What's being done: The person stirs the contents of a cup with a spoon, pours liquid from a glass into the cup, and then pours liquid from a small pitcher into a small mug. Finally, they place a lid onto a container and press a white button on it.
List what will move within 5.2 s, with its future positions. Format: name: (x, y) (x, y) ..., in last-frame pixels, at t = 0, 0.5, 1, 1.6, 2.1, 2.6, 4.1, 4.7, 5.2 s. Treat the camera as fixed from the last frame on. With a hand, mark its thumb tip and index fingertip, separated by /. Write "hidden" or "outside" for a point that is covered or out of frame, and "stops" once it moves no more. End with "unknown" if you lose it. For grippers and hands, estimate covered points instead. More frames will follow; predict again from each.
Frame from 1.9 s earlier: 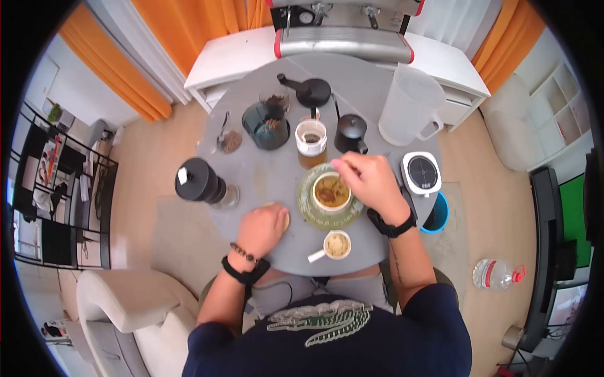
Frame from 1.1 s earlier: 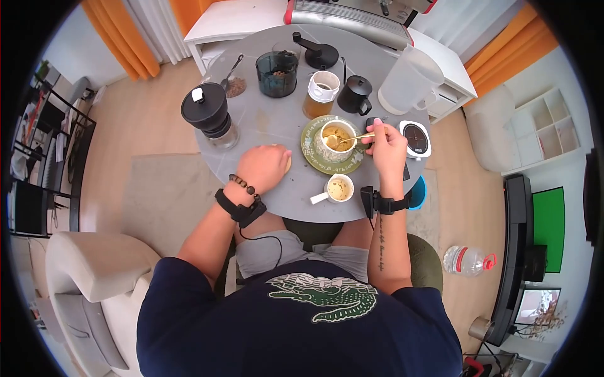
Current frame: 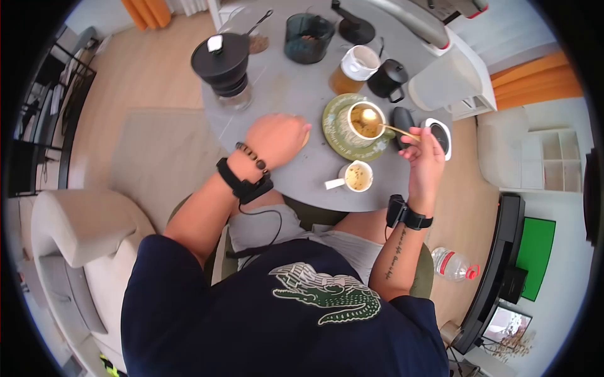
gold spoon: (390, 127) (391, 130) (407, 94) (398, 60) (396, 64) (404, 121) (397, 116) stops
right hand: (427, 128)/(410, 130) (427, 134)/(411, 134) (449, 103)/(430, 100) (421, 72)/(411, 68) (420, 82)/(417, 76) (424, 135)/(419, 129) (413, 125)/(412, 122) stops

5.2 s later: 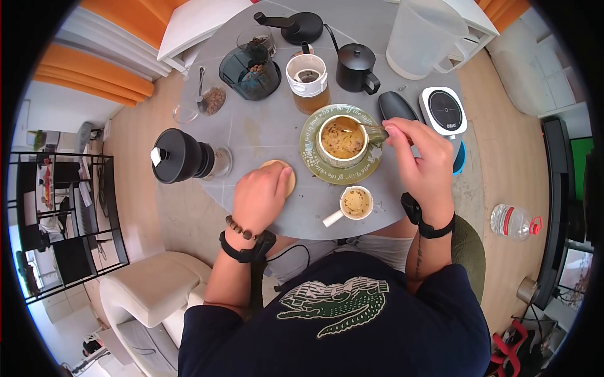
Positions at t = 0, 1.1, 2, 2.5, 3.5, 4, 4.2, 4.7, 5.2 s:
gold spoon: (364, 124) (360, 140) (360, 144) (367, 138) (362, 132) (361, 132) (358, 135) (354, 147) (359, 148)
right hand: (391, 130)/(389, 124) (384, 124)/(376, 131) (391, 138)/(382, 138) (404, 127)/(392, 129) (385, 131)/(384, 130) (382, 132)/(382, 130) (382, 130)/(380, 129) (379, 134)/(374, 138) (388, 143)/(382, 143)

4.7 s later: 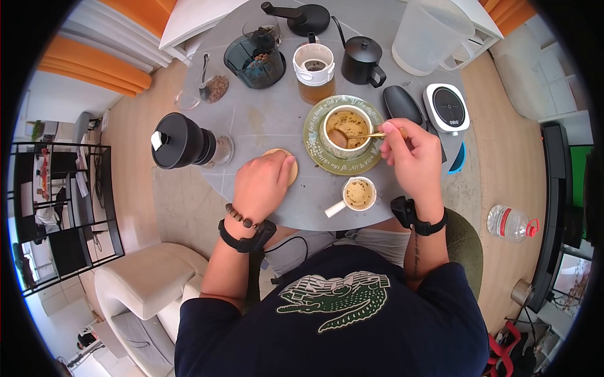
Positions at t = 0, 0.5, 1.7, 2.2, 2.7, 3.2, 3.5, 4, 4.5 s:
gold spoon: (360, 137) (365, 138) (369, 146) (370, 147) (371, 139) (381, 130) (390, 76) (340, 60) (338, 63)
right hand: (385, 125)/(379, 129) (394, 134)/(388, 134) (401, 153)/(394, 148) (403, 156)/(396, 150) (404, 136)/(394, 135) (418, 125)/(404, 125) (430, 97)/(413, 86) (377, 86)/(367, 67) (377, 85)/(368, 71)

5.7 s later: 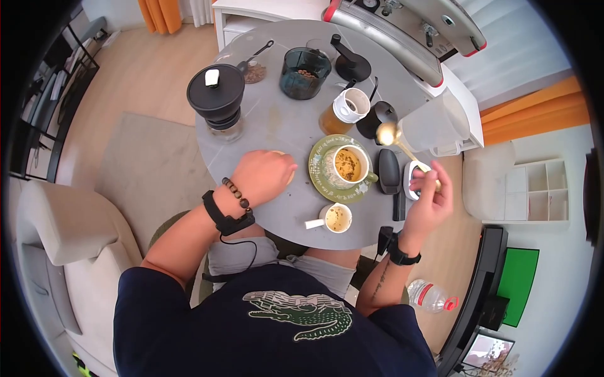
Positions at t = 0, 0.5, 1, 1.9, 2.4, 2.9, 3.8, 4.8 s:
gold spoon: (405, 150) (372, 178) (379, 175) (391, 177) (388, 177) (388, 176) (382, 178) (379, 174)
left hand: (295, 167)/(284, 171) (296, 168)/(284, 171) (298, 167)/(285, 171) (294, 167)/(279, 170) (298, 171)/(284, 172) (297, 178)/(287, 179) (292, 174)/(293, 164) (296, 178)/(298, 164)
right hand: (431, 171)/(431, 161) (394, 184)/(393, 176) (390, 176)/(392, 173) (396, 182)/(397, 178) (394, 180)/(394, 176) stops

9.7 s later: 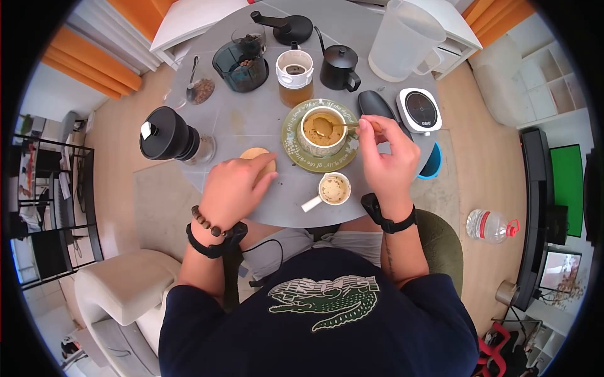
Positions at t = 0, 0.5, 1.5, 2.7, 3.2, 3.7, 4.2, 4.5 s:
left hand: (272, 176)/(274, 158) (272, 175)/(272, 161) (268, 177)/(265, 170) (267, 178)/(264, 171) (267, 176)/(264, 170) (264, 170)/(266, 163) stops
right hand: (362, 124)/(365, 120) (357, 125)/(359, 122) (372, 114)/(370, 115) (360, 118)/(360, 116) (366, 114)/(364, 114) (370, 116)/(367, 114) (364, 121)/(363, 119) (364, 127)/(362, 124)

